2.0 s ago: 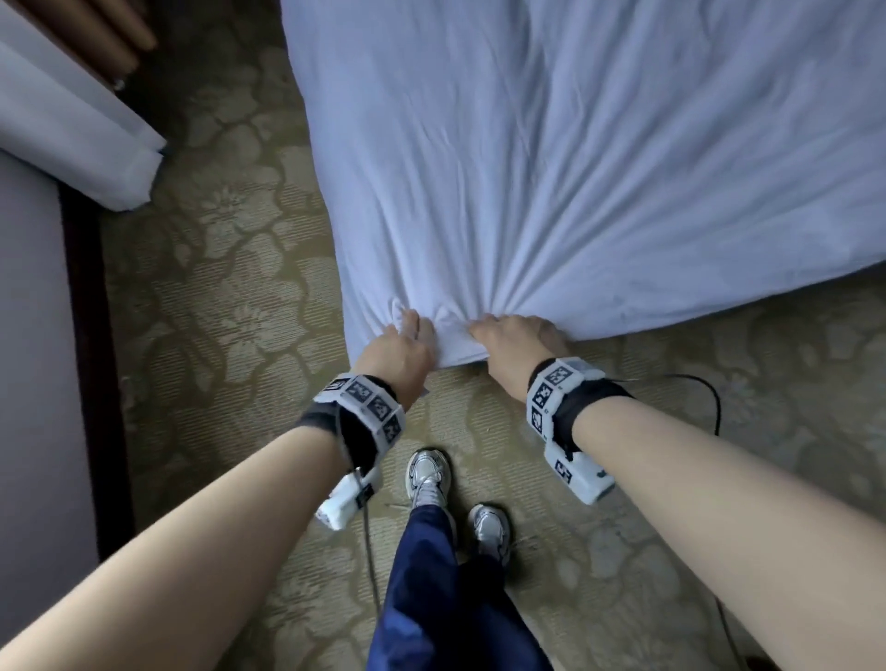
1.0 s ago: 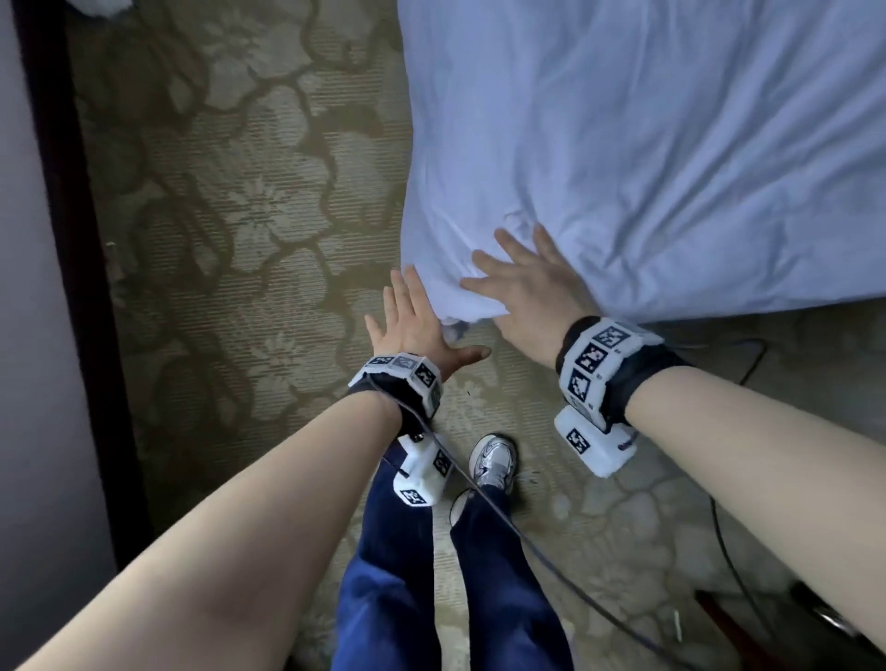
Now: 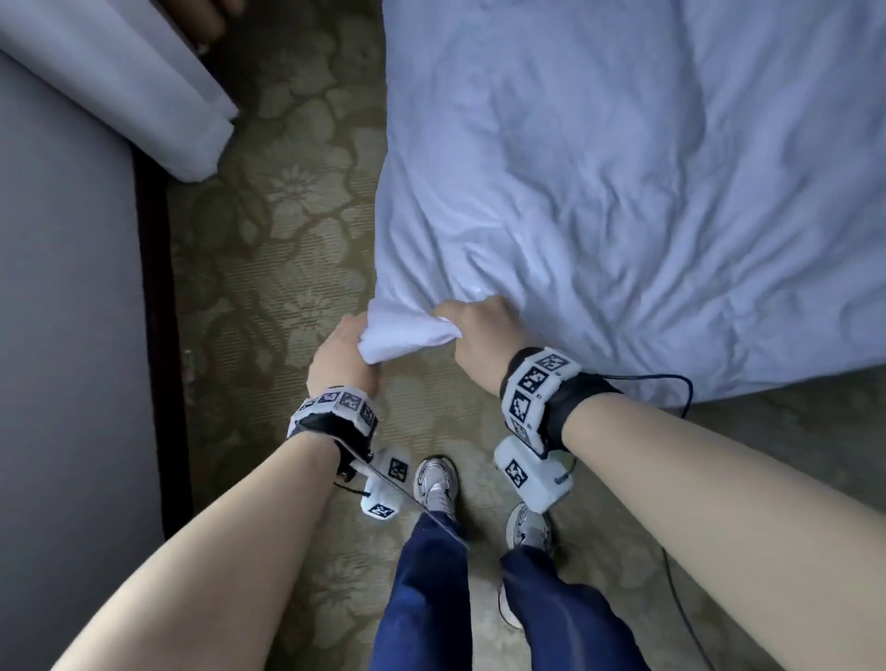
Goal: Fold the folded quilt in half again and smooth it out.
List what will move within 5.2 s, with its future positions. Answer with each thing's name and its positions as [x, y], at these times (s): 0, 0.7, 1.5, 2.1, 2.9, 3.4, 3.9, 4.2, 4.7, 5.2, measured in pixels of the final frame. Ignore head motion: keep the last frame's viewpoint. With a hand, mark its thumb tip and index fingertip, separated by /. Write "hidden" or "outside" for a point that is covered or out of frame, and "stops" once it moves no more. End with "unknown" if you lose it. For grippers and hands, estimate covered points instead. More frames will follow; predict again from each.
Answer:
white quilt: [630, 180] outside outside outside outside outside outside outside outside outside
left hand: [365, 339]/[360, 341] outside [852, 94]/[853, 21] outside/[867, 152] outside outside outside outside unknown
right hand: [471, 336]/[434, 314] outside outside outside outside outside outside outside unknown

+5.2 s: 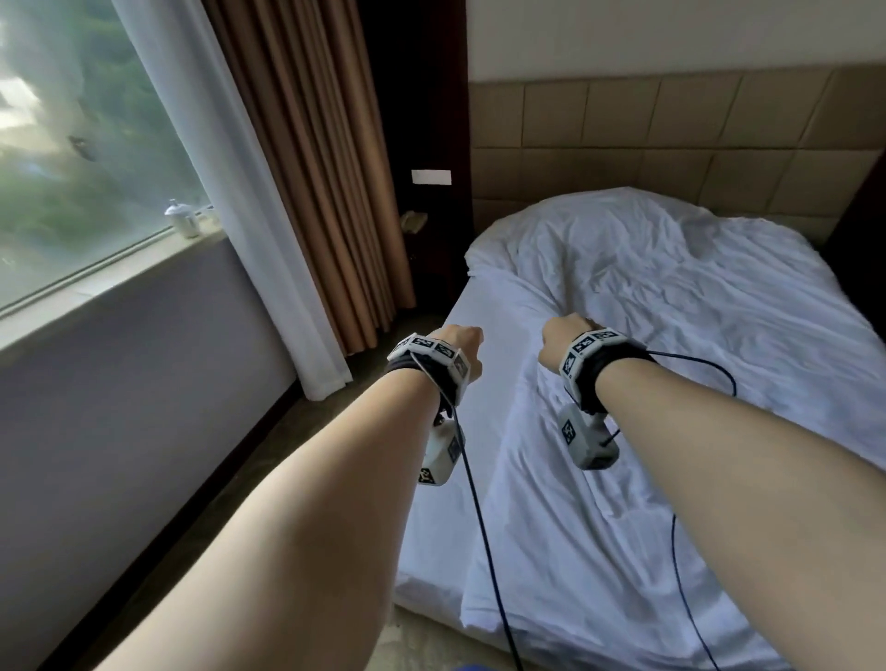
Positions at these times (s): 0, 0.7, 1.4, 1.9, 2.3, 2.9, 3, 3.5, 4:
white quilt: [671, 339] [671, 339] [671, 339] [671, 339] [671, 339] [671, 339] [671, 339] [540, 234] [553, 215]
left hand: [470, 360]/[474, 342] [351, 242]/[361, 235] [355, 185]/[363, 181] [440, 200]/[447, 198] [466, 251]/[476, 247] [477, 283]/[497, 277] [478, 281]/[496, 277] [475, 235]/[490, 234] [487, 209]/[498, 201]
right hand: [553, 350]/[555, 346] [407, 243]/[405, 244] [388, 186]/[387, 189] [485, 219]/[492, 221] [490, 264]/[506, 256] [493, 278]/[500, 282] [491, 279]/[496, 283] [483, 233]/[484, 236] [494, 211]/[496, 212]

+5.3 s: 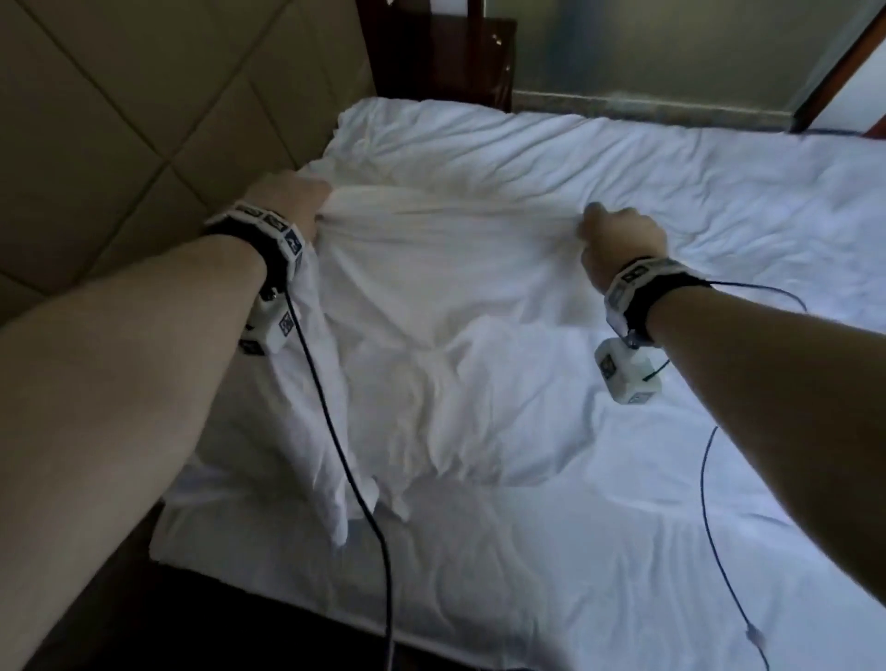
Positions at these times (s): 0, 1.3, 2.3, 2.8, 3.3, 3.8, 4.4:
white quilt: [540, 277] [347, 308] [337, 243] [364, 270] [310, 303] [310, 303] [327, 307]
left hand: [310, 215]/[312, 206] [224, 422]/[214, 364] [115, 134]/[113, 148] [239, 402]/[214, 347] [234, 442]/[188, 417] [171, 431]/[165, 421] [161, 396]/[150, 381]
right hand: [596, 240]/[592, 224] [331, 387]/[283, 366] [214, 2]/[223, 2] [263, 262]/[253, 242] [247, 421]/[192, 394] [164, 398]/[156, 391] [190, 373]/[193, 359]

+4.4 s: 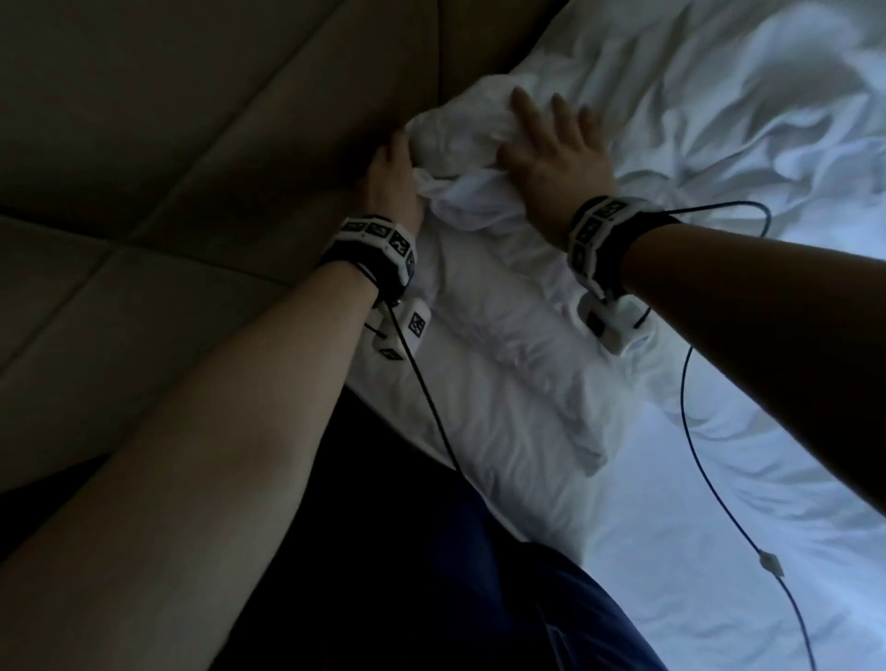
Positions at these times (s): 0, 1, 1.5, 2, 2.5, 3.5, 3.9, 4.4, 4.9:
white quilt: [706, 166] [832, 250] outside outside outside outside stops
left hand: [419, 178]/[407, 140] [487, 145]/[495, 124] [593, 141]/[597, 134] outside outside outside outside outside outside
right hand: [507, 178]/[504, 150] outside outside unknown

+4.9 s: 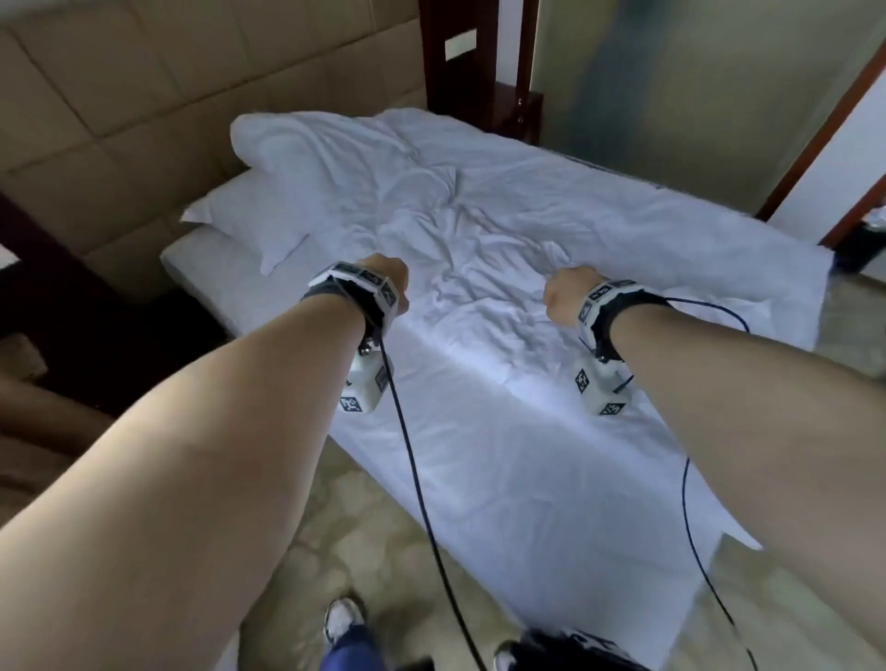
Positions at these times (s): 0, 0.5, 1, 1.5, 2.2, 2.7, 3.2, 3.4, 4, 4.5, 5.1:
white quilt: [519, 263] [519, 263] [519, 263] [519, 263] [519, 263] [677, 329] [671, 321] [671, 321] [663, 302] [669, 274] [630, 255]
left hand: [398, 298]/[393, 293] [590, 378]/[579, 363] [829, 390]/[800, 376] [833, 368]/[794, 349] [776, 381]/[730, 355] [806, 379]/[788, 360] [832, 350]/[787, 331] [773, 305]/[736, 299] [717, 313]/[690, 310] [727, 294]/[702, 290] [645, 255]/[630, 265]
right hand: [555, 309]/[566, 318] [778, 362]/[770, 372] outside outside/[869, 287] [765, 343]/[726, 328] [830, 329]/[814, 335] [839, 332]/[803, 337] [764, 295]/[734, 294] [683, 293]/[680, 301] [691, 248]/[684, 263] [607, 241]/[596, 242]

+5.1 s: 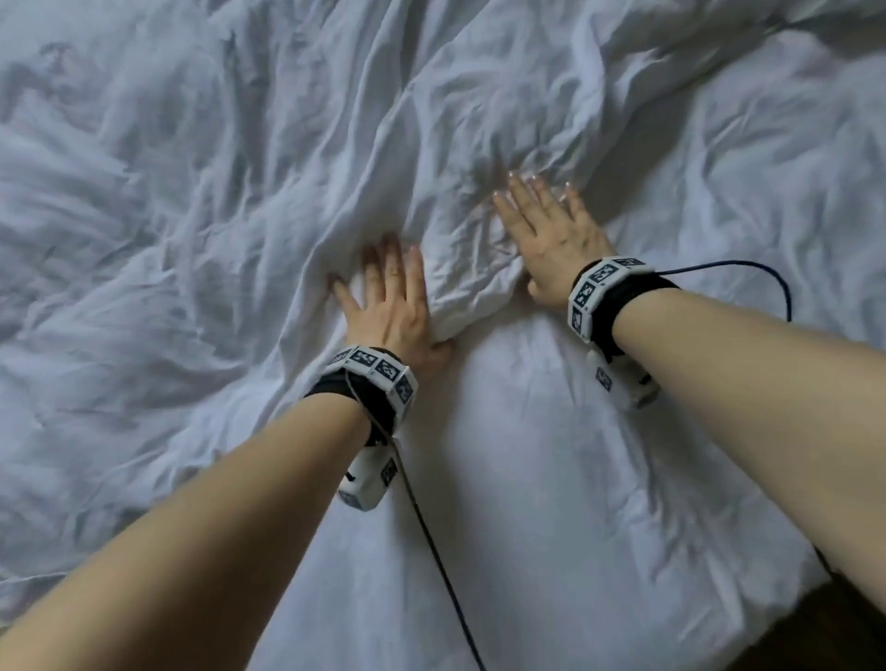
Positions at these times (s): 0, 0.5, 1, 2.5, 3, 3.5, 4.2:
white quilt: [457, 291] [456, 250] [475, 259] [752, 85] outside outside [841, 74]
left hand: [455, 345]/[410, 252] [429, 297]/[431, 276] [433, 348]/[440, 300] [714, 169]/[656, 169] outside outside/[878, 15] outside
right hand: [538, 276]/[506, 192] [543, 200]/[508, 168] [568, 262]/[538, 244] [803, 155]/[758, 127] outside outside outside

